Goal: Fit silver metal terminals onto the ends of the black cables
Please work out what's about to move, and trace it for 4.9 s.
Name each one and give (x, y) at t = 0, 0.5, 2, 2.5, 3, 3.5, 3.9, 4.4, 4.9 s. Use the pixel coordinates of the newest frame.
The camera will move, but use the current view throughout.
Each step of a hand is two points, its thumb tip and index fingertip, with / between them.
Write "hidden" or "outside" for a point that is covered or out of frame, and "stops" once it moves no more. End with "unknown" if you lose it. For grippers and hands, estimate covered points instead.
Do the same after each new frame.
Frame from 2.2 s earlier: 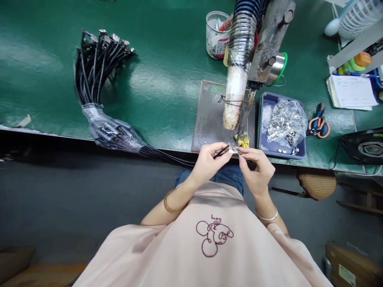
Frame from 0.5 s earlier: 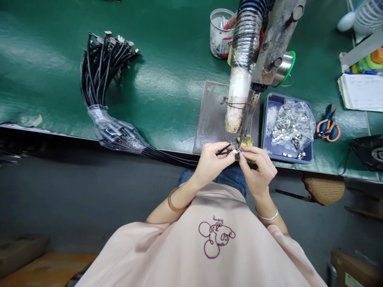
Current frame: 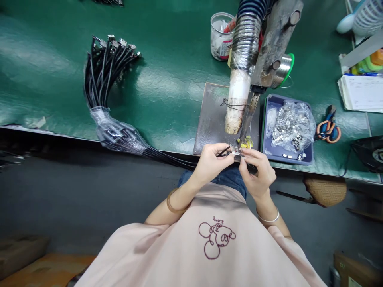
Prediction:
bundle of black cables in plastic wrap: (115, 134) (115, 134) (111, 135) (113, 133) (114, 134) (108, 136) (107, 136) (110, 136) (112, 136)
small silver metal terminal: hidden hidden hidden hidden hidden hidden (268, 147) (272, 153) (241, 161)
left hand: (236, 156)/(233, 160) (236, 154)/(234, 157) (234, 154)/(236, 158) (233, 154)/(236, 154) (233, 161)/(237, 162) (240, 190)/(238, 193) (238, 168)/(240, 169) (234, 163)/(229, 167) (232, 166)/(232, 168)
right hand: (242, 160)/(242, 161) (242, 159)/(241, 162) (241, 159)/(239, 159) (241, 156)/(239, 157) (244, 160)/(241, 160) (282, 154)/(280, 154) (268, 149)/(269, 151) (271, 154)/(272, 154) (245, 159)/(242, 166)

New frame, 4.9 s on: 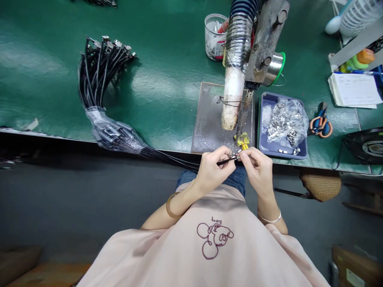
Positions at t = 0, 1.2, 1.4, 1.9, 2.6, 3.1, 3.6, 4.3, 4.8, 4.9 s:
bundle of black cables in plastic wrap: (110, 133) (108, 133) (110, 132) (113, 131) (109, 133) (100, 134) (103, 135) (106, 134) (108, 133) (109, 133)
small silver metal terminal: (238, 156) (234, 150) (233, 148) (233, 149) hidden hidden hidden hidden hidden hidden
small silver metal terminal: hidden hidden hidden hidden hidden hidden (280, 144) (282, 146) (253, 156) (242, 160)
left hand: (230, 161)/(229, 163) (234, 153)/(232, 155) (233, 151)/(229, 155) (233, 150)/(227, 156) (230, 156)/(232, 169) (229, 152)/(226, 156) (230, 155)/(227, 154) (237, 169)/(237, 166) (238, 155)/(233, 158) (240, 157)/(236, 157)
right hand: (242, 154)/(240, 161) (241, 156)/(240, 157) (239, 153)/(237, 154) (239, 154)/(238, 156) (296, 148)/(301, 145) (276, 147)/(284, 149) (281, 147)/(284, 148) (283, 146)/(286, 148) (260, 158)/(262, 161) (252, 161)/(252, 162)

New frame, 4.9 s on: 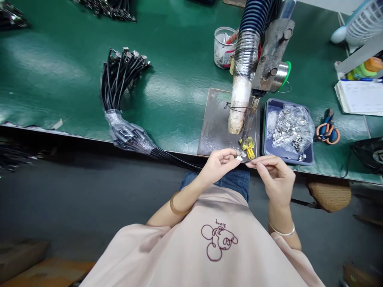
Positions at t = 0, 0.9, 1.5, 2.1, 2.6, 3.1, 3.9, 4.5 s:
small silver metal terminal: (247, 163) (243, 157) (240, 161) (240, 161) (241, 163) (239, 157) (239, 154) (239, 152)
left hand: (245, 161)/(241, 160) (240, 159)/(236, 164) (242, 161)/(237, 170) (244, 163)/(237, 171) (242, 166)/(241, 167) (238, 160)/(236, 162) (239, 156)/(236, 161) (238, 154)/(236, 159)
right hand: (257, 165)/(257, 166) (249, 160)/(247, 161) (245, 163)/(242, 163) (245, 163)/(241, 161) (251, 161)/(247, 162) (248, 163)/(246, 162) (243, 162)/(240, 163) (243, 160)/(241, 161)

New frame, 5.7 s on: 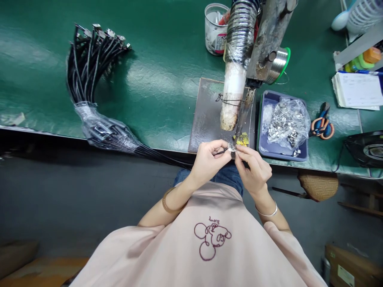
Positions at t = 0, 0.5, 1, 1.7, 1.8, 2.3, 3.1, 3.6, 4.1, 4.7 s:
bundle of black cables in plastic wrap: (102, 132) (101, 130) (102, 130) (93, 133) (94, 133) (101, 132) (99, 132) (93, 134) (91, 133) (98, 133)
small silver metal terminal: hidden hidden hidden hidden hidden hidden hidden hidden (270, 136) (239, 153)
left hand: (229, 153)/(228, 157) (230, 151)/(230, 155) (231, 155)/(230, 159) (231, 157)/(229, 161) (231, 156)/(228, 160) (233, 150)/(230, 153) (233, 159)/(232, 163) (235, 167)/(230, 169) (234, 161)/(229, 164) (232, 158)/(227, 164)
right hand: (237, 155)/(235, 155) (237, 154)/(235, 155) (239, 154)/(238, 155) (252, 158)/(254, 155) (255, 158)/(258, 154) (238, 153)/(237, 154) (241, 159)/(240, 155) (267, 142)/(266, 143) (271, 138)/(273, 140) (243, 154)/(239, 160)

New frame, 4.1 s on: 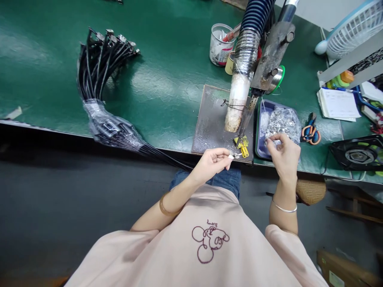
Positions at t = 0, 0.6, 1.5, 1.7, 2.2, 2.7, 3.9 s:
bundle of black cables in plastic wrap: (108, 128) (114, 128) (113, 129) (113, 130) (112, 129) (111, 129) (117, 127)
small silver metal terminal: (267, 140) (241, 153) (238, 158) (237, 159) (238, 163) (233, 152) (235, 150)
left hand: (238, 160)/(232, 163) (235, 158)/(230, 163) (233, 160)/(229, 165) (233, 161)/(229, 166) (234, 164)/(235, 168) (232, 154)/(231, 158) (231, 151)/(231, 158)
right hand: (269, 141)/(270, 143) (245, 154)/(241, 161) (242, 155)/(241, 163) (242, 155)/(240, 164) (244, 156)/(247, 167) (247, 156)/(248, 156) (239, 156)/(238, 157)

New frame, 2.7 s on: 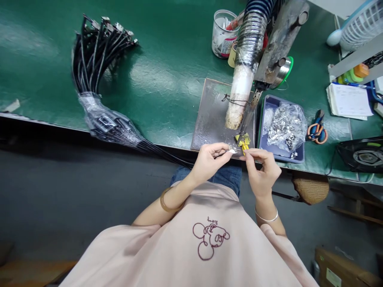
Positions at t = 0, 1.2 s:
right hand: (248, 155)/(249, 155) (240, 154)/(238, 156)

